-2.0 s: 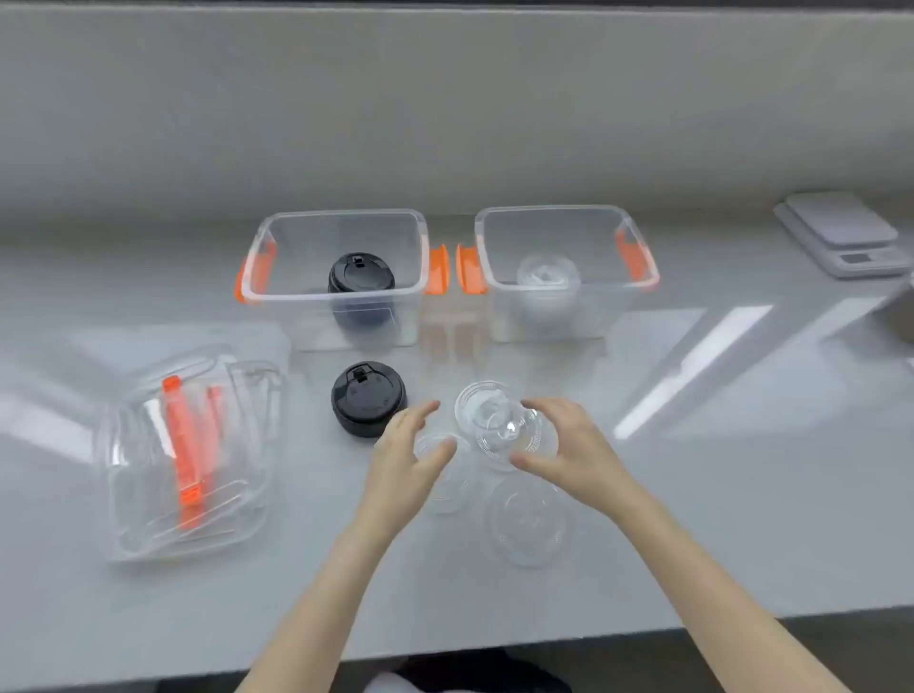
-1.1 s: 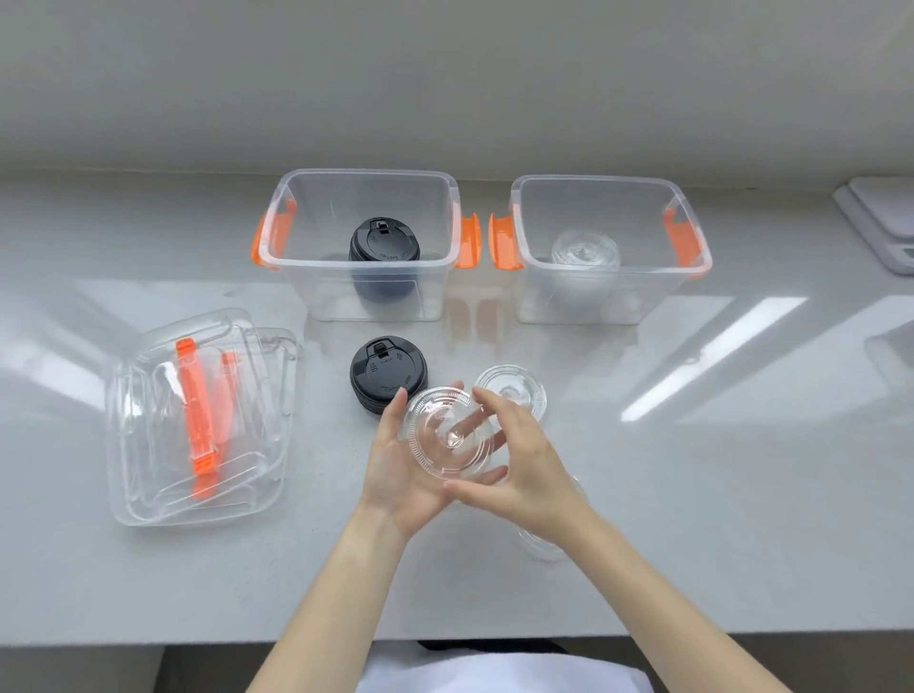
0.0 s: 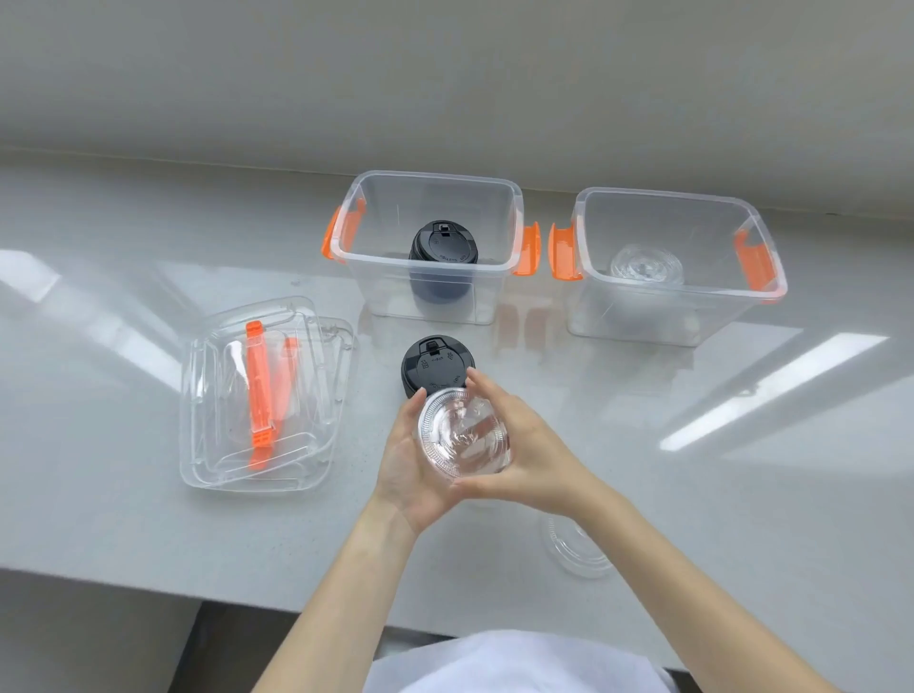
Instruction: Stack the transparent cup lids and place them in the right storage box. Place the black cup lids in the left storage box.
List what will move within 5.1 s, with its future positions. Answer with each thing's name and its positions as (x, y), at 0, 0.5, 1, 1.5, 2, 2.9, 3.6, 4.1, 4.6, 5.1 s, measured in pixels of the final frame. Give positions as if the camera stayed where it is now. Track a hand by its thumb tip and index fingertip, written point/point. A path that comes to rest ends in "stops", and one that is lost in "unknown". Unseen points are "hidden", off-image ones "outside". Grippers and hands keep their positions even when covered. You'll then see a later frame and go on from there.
transparent cup lid: (463, 434) (399, 484) hidden hidden hidden hidden hidden hidden hidden hidden
transparent cup lid: (464, 432) (398, 479) hidden hidden hidden hidden hidden hidden hidden hidden
transparent cup lid: hidden (486, 460) (429, 485) (466, 503) (477, 504) hidden hidden hidden hidden hidden
transparent cup lid: (580, 540) (580, 540) (580, 540) (587, 535) (530, 504) (549, 344) (667, 224) (655, 252) stops
left hand: (435, 388)/(483, 390) (368, 445)/(416, 433) (392, 446)/(454, 445) (442, 461)/(486, 462) (455, 458)/(508, 461) (527, 312)/(571, 322) (627, 226)/(626, 215) (620, 241)/(625, 241) (566, 227)/(588, 214) (419, 364)/(395, 366)
right hand: (449, 488)/(464, 367) (471, 505)/(497, 409) (419, 548)/(437, 415) (558, 585)/(566, 456) (505, 560)/(526, 426) (578, 347)/(566, 342) (702, 221)/(692, 224) (687, 239)/(682, 241) (610, 181)/(599, 159) (467, 358)/(473, 349)

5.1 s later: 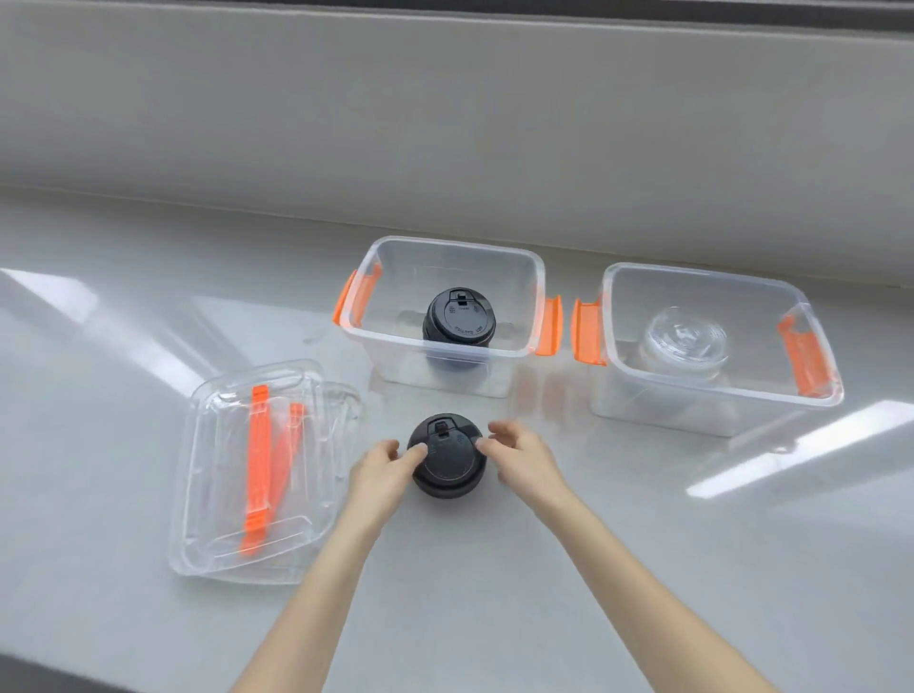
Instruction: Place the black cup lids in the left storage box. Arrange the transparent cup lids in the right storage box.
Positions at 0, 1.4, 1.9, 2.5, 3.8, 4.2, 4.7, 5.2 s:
stack of black cup lids: (447, 454) (469, 289) (465, 305) (455, 310) stops
left hand: (425, 447)/(400, 441) (463, 274)/(445, 296) (452, 283)/(432, 311) (443, 295)/(432, 313) (450, 277)/(430, 301) (618, 275)/(633, 284) (671, 313)/(671, 322) (694, 314)/(671, 329)
right hand: (477, 443)/(484, 427) (509, 287)/(503, 285) (488, 287)/(491, 293) (473, 295)/(473, 304) (497, 257)/(505, 255) (708, 258)/(682, 254) (714, 320)/(708, 330) (724, 329)/(714, 329)

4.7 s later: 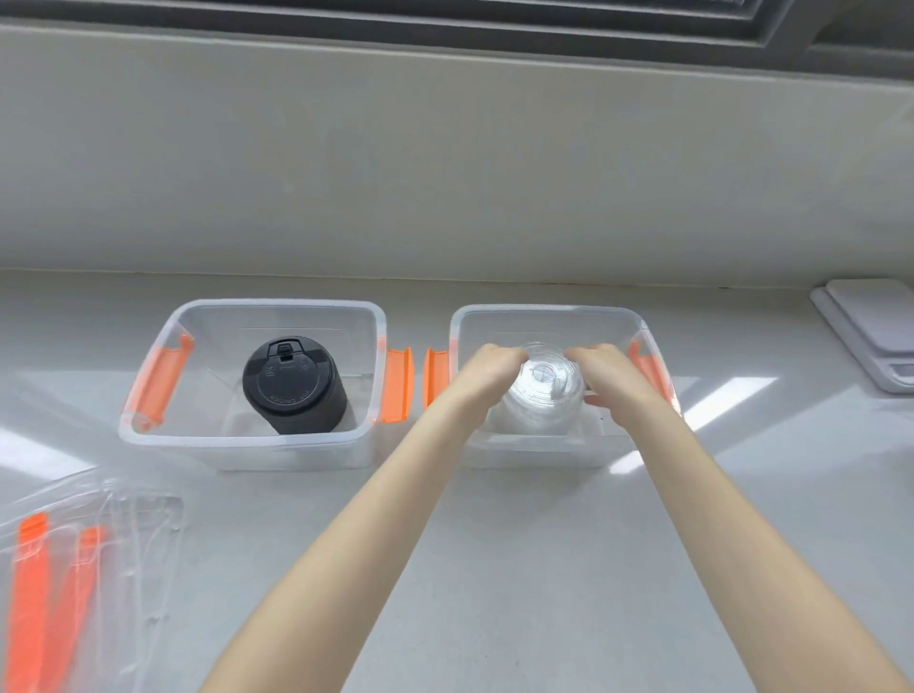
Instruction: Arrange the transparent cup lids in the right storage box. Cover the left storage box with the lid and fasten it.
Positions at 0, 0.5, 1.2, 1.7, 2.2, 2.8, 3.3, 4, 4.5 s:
clear box lid with orange handle: (29, 607) (29, 607) (29, 607) (29, 607) (29, 607) (29, 607) (29, 607) (30, 633) (13, 404)
left hand: (523, 358)/(524, 368) (543, 359)/(530, 370) (546, 357)/(524, 358) (539, 359)/(517, 362) (544, 359)/(523, 363) (400, 385)/(429, 367) outside outside outside
right hand: (567, 358)/(567, 364) (577, 366)/(572, 363) (569, 374)/(567, 351) (565, 355)/(558, 356) (572, 370)/(559, 348) (458, 338)/(444, 323) (150, 605)/(151, 602) (146, 639)/(152, 612) (166, 381)/(158, 371)

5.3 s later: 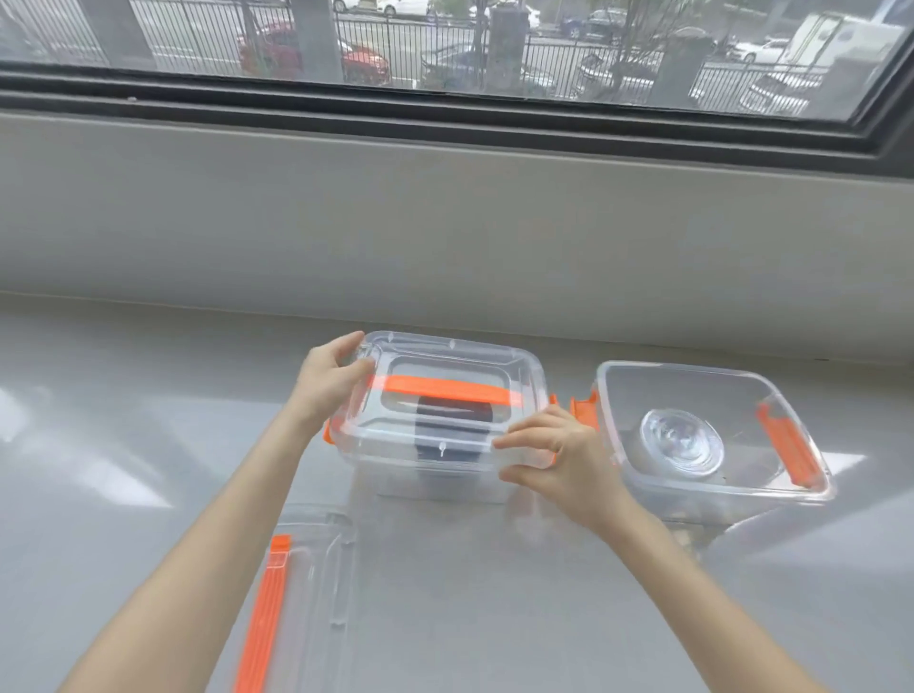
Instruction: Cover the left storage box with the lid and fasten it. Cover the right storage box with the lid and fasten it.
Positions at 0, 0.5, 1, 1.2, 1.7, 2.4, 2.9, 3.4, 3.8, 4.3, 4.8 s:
clear box lid with orange handle: (266, 624) (266, 624) (266, 624) (266, 624) (266, 624) (266, 624) (266, 624) (260, 640) (256, 624) (454, 465) (758, 401)
left hand: (375, 362)/(362, 335) (373, 370)/(362, 342) (362, 404)/(329, 410) (360, 412)/(359, 423) (355, 409)/(354, 417) (347, 407)/(350, 430) (229, 516)/(222, 488) (200, 559)/(195, 545) (162, 575)/(170, 565) (341, 435)/(333, 382) (599, 286)/(631, 337)
right hand: (500, 475)/(492, 449) (495, 473)/(488, 459) (543, 434)/(563, 437) (522, 435)/(556, 448) (529, 435)/(532, 447) (536, 431)/(534, 446) (378, 563)/(382, 576) (342, 670)/outside (354, 639)/(353, 648) (567, 500)/(556, 469) (896, 503)/(899, 447)

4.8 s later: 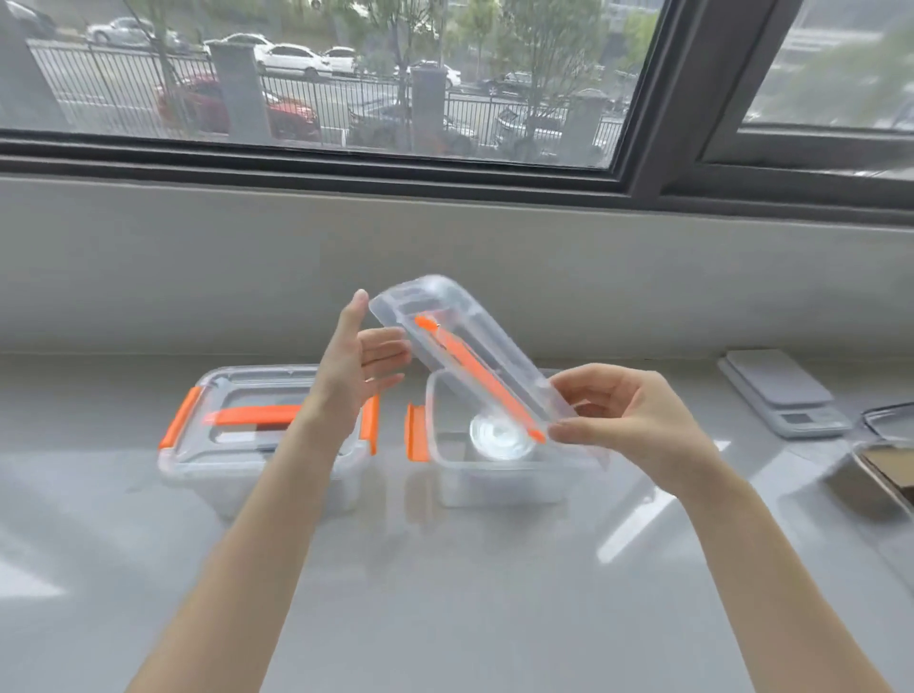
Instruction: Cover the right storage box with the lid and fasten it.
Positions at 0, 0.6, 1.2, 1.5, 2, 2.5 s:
clear box lid with orange handle: (481, 379) (517, 401) (517, 409) stops
left hand: (368, 299)/(412, 340) (435, 385)/(441, 379) (453, 395)/(452, 404) (451, 417)/(415, 414) (447, 416)/(443, 436) (444, 412)/(440, 416)
right hand: (545, 439)/(538, 397) (547, 467)/(535, 444) (543, 449)/(535, 439) (575, 424)/(610, 423) (588, 417)/(587, 439) (595, 417)/(593, 416)

